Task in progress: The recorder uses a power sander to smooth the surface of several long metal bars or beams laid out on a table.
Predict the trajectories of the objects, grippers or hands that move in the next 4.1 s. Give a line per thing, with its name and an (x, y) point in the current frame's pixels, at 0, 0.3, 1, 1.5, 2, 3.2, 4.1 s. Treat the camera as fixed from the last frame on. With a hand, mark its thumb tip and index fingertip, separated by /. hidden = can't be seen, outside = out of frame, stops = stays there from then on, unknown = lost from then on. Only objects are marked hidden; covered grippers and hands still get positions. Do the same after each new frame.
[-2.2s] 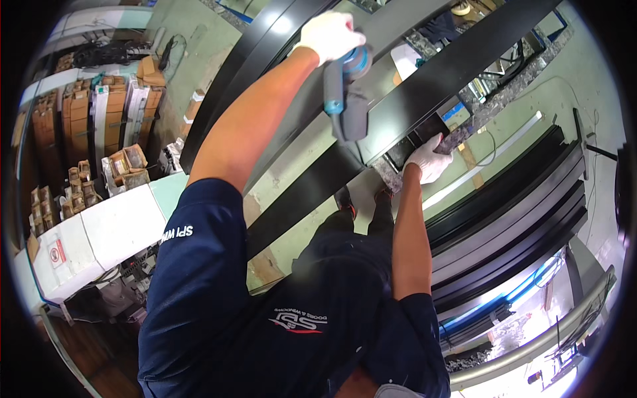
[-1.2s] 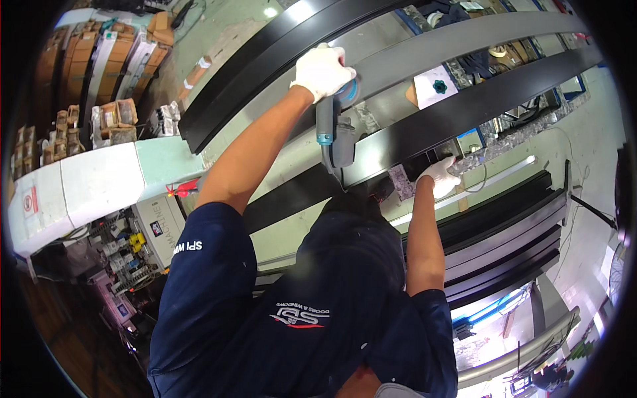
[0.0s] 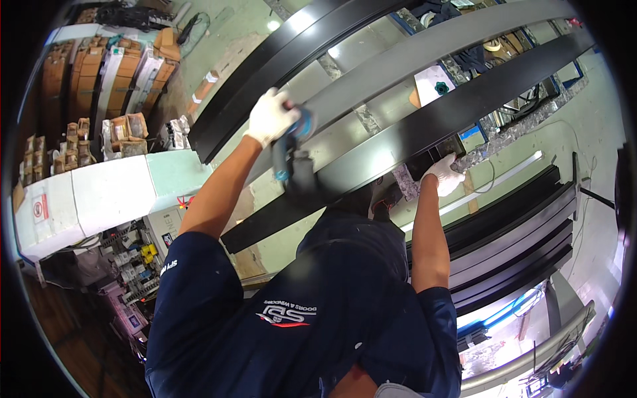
teal and grey power sander: (292, 144) (262, 171) (306, 140) (252, 172) (372, 77) (250, 175) (444, 45)
left hand: (295, 114)/(287, 109) (259, 145)/(253, 141) (318, 109)/(310, 104) (243, 143)/(236, 144) (395, 40)/(385, 38) (241, 145)/(234, 148) (469, 23)/(464, 19)

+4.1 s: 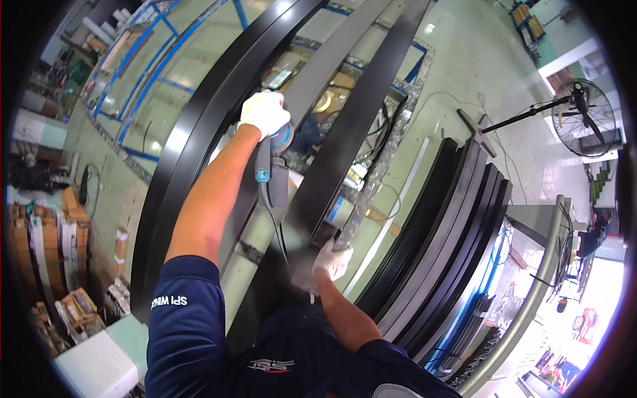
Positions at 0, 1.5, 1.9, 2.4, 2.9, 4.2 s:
teal and grey power sander: (272, 152) (189, 344) (194, 364) (199, 308) (222, 225) (189, 368)
left hand: (284, 113)/(279, 109) (169, 326)/(165, 327) (174, 350)/(172, 351) (189, 287)/(183, 288) (224, 186)/(216, 186) (176, 357)/(172, 356)
right hand: (333, 238)/(347, 245) (338, 220)/(356, 228) (345, 220)/(359, 229) (341, 231)/(357, 239) (334, 238)/(347, 243) (350, 221)/(367, 227)

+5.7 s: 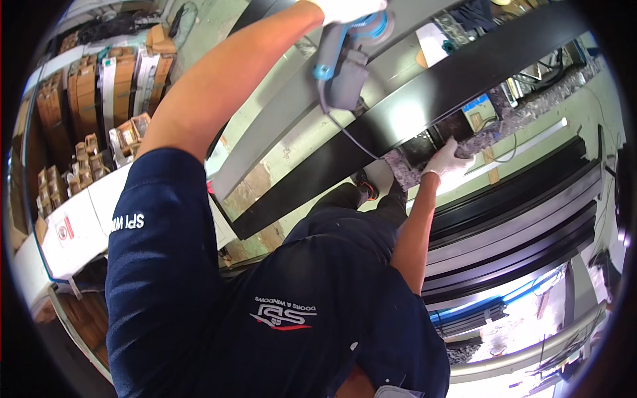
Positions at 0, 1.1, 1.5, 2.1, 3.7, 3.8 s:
teal and grey power sander: (348, 42) (214, 206) (225, 181) (304, 88) (213, 231) (213, 234)
left hand: (380, 5)/outside (214, 197)/(211, 194) (226, 169)/(223, 166) (331, 54)/(324, 46) (204, 218)/(202, 217) (205, 225)/(203, 224)
right hand: (454, 139)/(468, 149) (493, 127)/(499, 147) (477, 136)/(492, 157) (456, 137)/(465, 146) (215, 245)/(219, 229) (219, 252)/(223, 236)

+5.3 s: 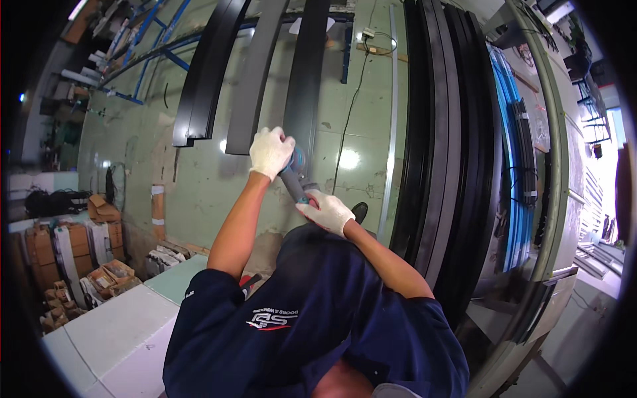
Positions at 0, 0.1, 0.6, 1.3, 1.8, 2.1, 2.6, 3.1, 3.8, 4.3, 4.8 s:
teal and grey power sander: (292, 171) (299, 181) (304, 171) (295, 169) (293, 161) (294, 155) (292, 158) (295, 145) (297, 129) (294, 132) (302, 151)
left hand: (291, 138)/(283, 139) (298, 148)/(291, 149) (301, 139)/(293, 140) (291, 137)/(283, 138) (291, 129)/(283, 132) (293, 127)/(283, 134) (292, 135)/(281, 142) (299, 120)/(288, 125) (292, 109)/(293, 107) (286, 117)/(286, 106) (288, 153)/(284, 142)
right hand: (298, 207)/(307, 197) (299, 217)/(307, 216) (306, 212)/(313, 203) (302, 205)/(313, 195) (291, 195)/(307, 170) (282, 177)/(301, 148) (282, 176)/(299, 154) (287, 160)/(304, 145) (284, 137)/(297, 105) (287, 139)/(295, 113) (272, 130)/(303, 124)

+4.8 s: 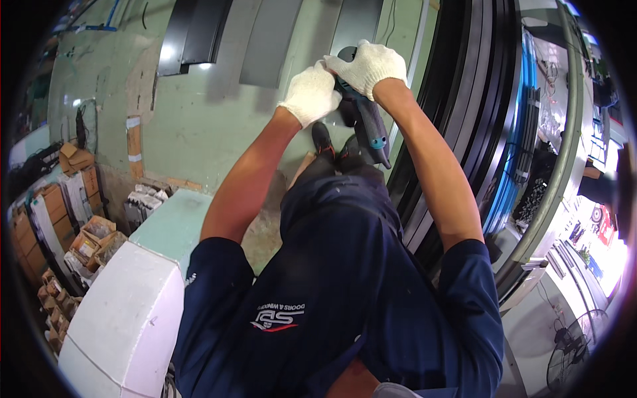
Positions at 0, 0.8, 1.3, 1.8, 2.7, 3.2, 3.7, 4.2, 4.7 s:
teal and grey power sander: (356, 95) (370, 98) (352, 81) (340, 117) (359, 70) (351, 100) (349, 131) (361, 93) (368, 87)
left hand: (335, 92)/(329, 75) (350, 95)/(340, 86) (328, 77)/(331, 63) (325, 113)/(318, 98) (351, 66)/(334, 57) (340, 100)/(323, 100) (334, 138)/(328, 126) (348, 85)/(335, 77) (359, 86)/(351, 66)
right hand: (327, 62)/(362, 60) (344, 60)/(361, 54) (337, 38)/(354, 45) (329, 72)/(345, 77) (331, 27)/(354, 27) (327, 59)/(346, 61) (335, 99)/(355, 100) (348, 45)/(365, 48) (359, 41)/(374, 48)

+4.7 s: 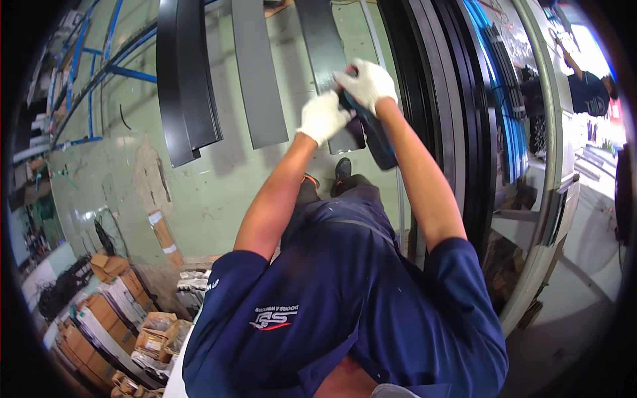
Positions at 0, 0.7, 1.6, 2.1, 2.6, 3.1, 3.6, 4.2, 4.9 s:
teal and grey power sander: (360, 109) (345, 115) (343, 79) (343, 80) (338, 64) (335, 50) (331, 45) (315, 31) (348, 118)
left hand: (353, 112)/(338, 98) (340, 130)/(321, 123) (315, 114)/(310, 116) (324, 126)/(320, 131) (317, 130)/(318, 139) (309, 137)/(315, 146) (308, 140)/(313, 149) (310, 141)/(316, 148) (311, 171)/(315, 142)
right hand: (336, 75)/(349, 75) (379, 138)/(377, 118) (393, 91)/(387, 77) (374, 78)/(375, 61) (366, 60)/(367, 45) (366, 45)/(363, 30) (361, 37)/(356, 22) (302, 37)/(290, 20) (329, 136)/(309, 118)

